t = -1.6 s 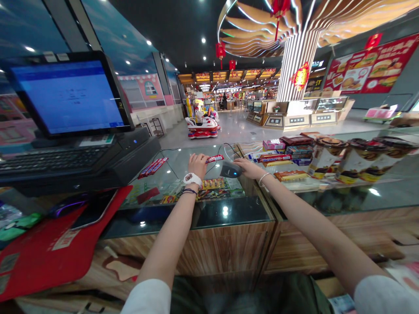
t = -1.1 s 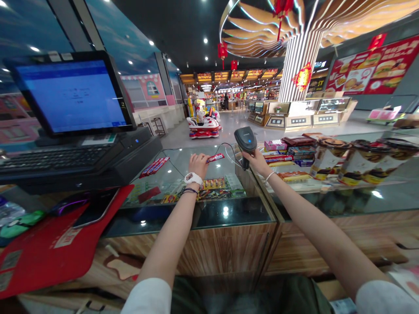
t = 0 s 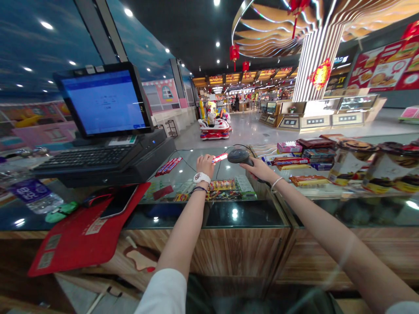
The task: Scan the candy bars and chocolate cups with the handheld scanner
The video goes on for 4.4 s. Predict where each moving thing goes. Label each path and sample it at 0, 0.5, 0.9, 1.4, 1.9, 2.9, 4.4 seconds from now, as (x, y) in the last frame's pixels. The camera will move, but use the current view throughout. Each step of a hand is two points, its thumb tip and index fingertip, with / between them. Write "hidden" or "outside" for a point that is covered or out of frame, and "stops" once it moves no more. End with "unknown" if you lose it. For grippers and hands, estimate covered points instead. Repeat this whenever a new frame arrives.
black handheld barcode scanner: (240, 157) (240, 156) (241, 158) (243, 173) (245, 173) (240, 175) (240, 175)
long red candy bar: (216, 160) (215, 159) (216, 160) (218, 159) (220, 159) (210, 165) (182, 182)
left hand: (213, 163)/(216, 159) (213, 163)/(216, 159) (214, 163)/(217, 159) (215, 163)/(219, 159) (217, 162)/(220, 158) (209, 170)/(211, 165) (182, 201)/(179, 189)
right hand: (239, 165)/(245, 168) (239, 166)/(244, 165) (244, 170)/(240, 160) (252, 174)/(239, 169) (254, 174)/(241, 170) (222, 165)/(213, 159) (186, 193)/(182, 183)

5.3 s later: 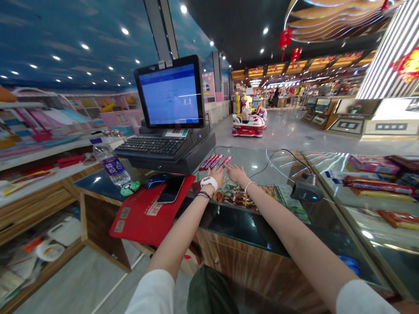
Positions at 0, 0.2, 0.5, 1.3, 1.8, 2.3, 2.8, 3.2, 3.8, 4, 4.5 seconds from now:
long red candy bar: (373, 186) (373, 186) (373, 186) (373, 186) (373, 186) (373, 186) (373, 186) (373, 186) (373, 186) (373, 186) (373, 173)
left hand: (222, 177)/(226, 169) (220, 176)/(223, 168) (215, 172)/(215, 165) (207, 172)/(205, 168) (208, 172)/(206, 166) (228, 178)/(227, 168) (294, 193)/(293, 179) (353, 213)/(353, 197) (381, 194)/(385, 181) (371, 186)/(374, 173) (361, 184)/(367, 174)
right hand: (228, 171)/(222, 164) (225, 170)/(221, 163) (223, 171)/(219, 164) (214, 176)/(214, 167) (215, 175)/(214, 165) (237, 181)/(231, 164) (298, 195)/(292, 172) (362, 214)/(356, 187) (397, 194)/(389, 173) (395, 184)/(385, 165) (392, 186)/(381, 168)

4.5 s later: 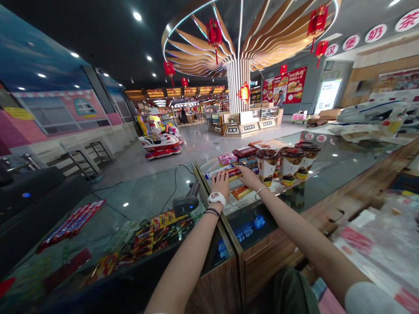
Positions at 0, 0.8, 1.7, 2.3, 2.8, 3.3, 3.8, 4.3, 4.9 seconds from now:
black handheld barcode scanner: (187, 203) (187, 203) (187, 203) (187, 203) (187, 203) (187, 203) (187, 203) (189, 208) (184, 192)
long red candy bar: (230, 173) (231, 172) (184, 176) (168, 188) (174, 189) (175, 189) (167, 192) (166, 193) (164, 194)
left hand: (227, 184)/(229, 174) (223, 177)/(226, 174) (176, 187)/(177, 173) (168, 191)/(171, 184) (170, 195)/(174, 186) (165, 196)/(174, 188) (159, 198)/(167, 191) stops
right hand: (241, 176)/(234, 167) (240, 174)/(236, 170) (193, 178)/(188, 174) (177, 189)/(171, 182) (185, 188)/(181, 185) (187, 189)/(181, 184) (205, 196)/(187, 191) (201, 202)/(186, 203) (192, 198)/(187, 190)

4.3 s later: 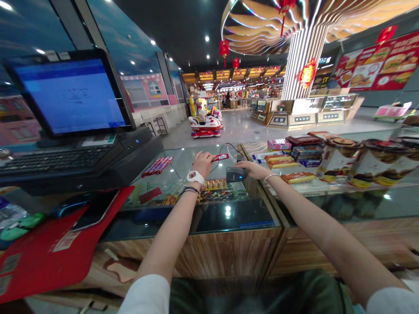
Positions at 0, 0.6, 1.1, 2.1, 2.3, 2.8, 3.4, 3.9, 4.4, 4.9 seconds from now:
black handheld barcode scanner: (236, 174) (237, 157) (251, 141) (235, 156) (236, 156) (235, 156) (229, 161) (234, 171) stops
right hand: (244, 174)/(231, 171) (239, 167)/(235, 159) (246, 147)/(248, 151) (230, 160)/(241, 168) (229, 160)/(241, 168) (231, 162)/(235, 162) (234, 170)/(228, 159) (242, 170)/(231, 167) (243, 173)/(231, 169) (232, 178)/(227, 165)

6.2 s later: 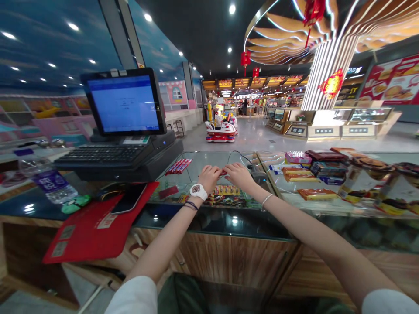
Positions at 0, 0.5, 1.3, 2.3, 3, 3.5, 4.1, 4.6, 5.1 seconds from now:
long red candy bar: (223, 172) (198, 176) (182, 169) (183, 169) (182, 169) (182, 169) (184, 164) stops
left hand: (218, 175)/(222, 174) (191, 183)/(197, 176) (175, 171)/(178, 169) (178, 172)/(178, 173) (176, 173)/(178, 170) (176, 172)/(176, 169) (198, 172)/(197, 165) (244, 177)/(245, 167) (290, 192)/(292, 180)
right hand: (226, 177)/(222, 172) (206, 176)/(205, 176) (187, 181)/(184, 168) (181, 175)/(181, 169) (181, 177)/(183, 170) (180, 177)/(183, 167) (206, 170)/(205, 156) (246, 176)/(244, 160) (296, 190)/(293, 173)

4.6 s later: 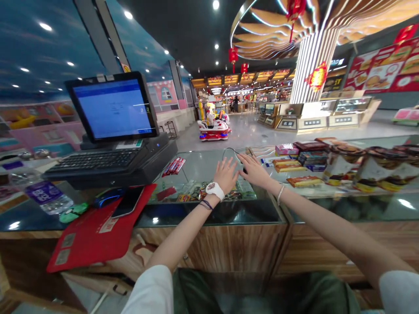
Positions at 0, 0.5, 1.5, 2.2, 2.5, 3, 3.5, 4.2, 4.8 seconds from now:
orange candy bar: (304, 181) (302, 180) (297, 178) (282, 164) (261, 159) (239, 156) (241, 159) (238, 159) (244, 161)
left hand: (238, 172)/(238, 162) (279, 181)/(281, 171) (296, 184)/(292, 179) (275, 172)/(278, 166) (255, 165)/(259, 157) (237, 161)/(240, 153) (234, 164)/(237, 157) (228, 164)/(235, 156) (234, 166)/(240, 158)
right hand: (240, 171)/(236, 156) (285, 179)/(282, 164) (304, 183)/(297, 176) (285, 171)/(282, 167) (265, 164)/(262, 161) (242, 161)/(238, 158) (248, 162)/(243, 155) (254, 153)/(251, 151) (248, 155)/(252, 157)

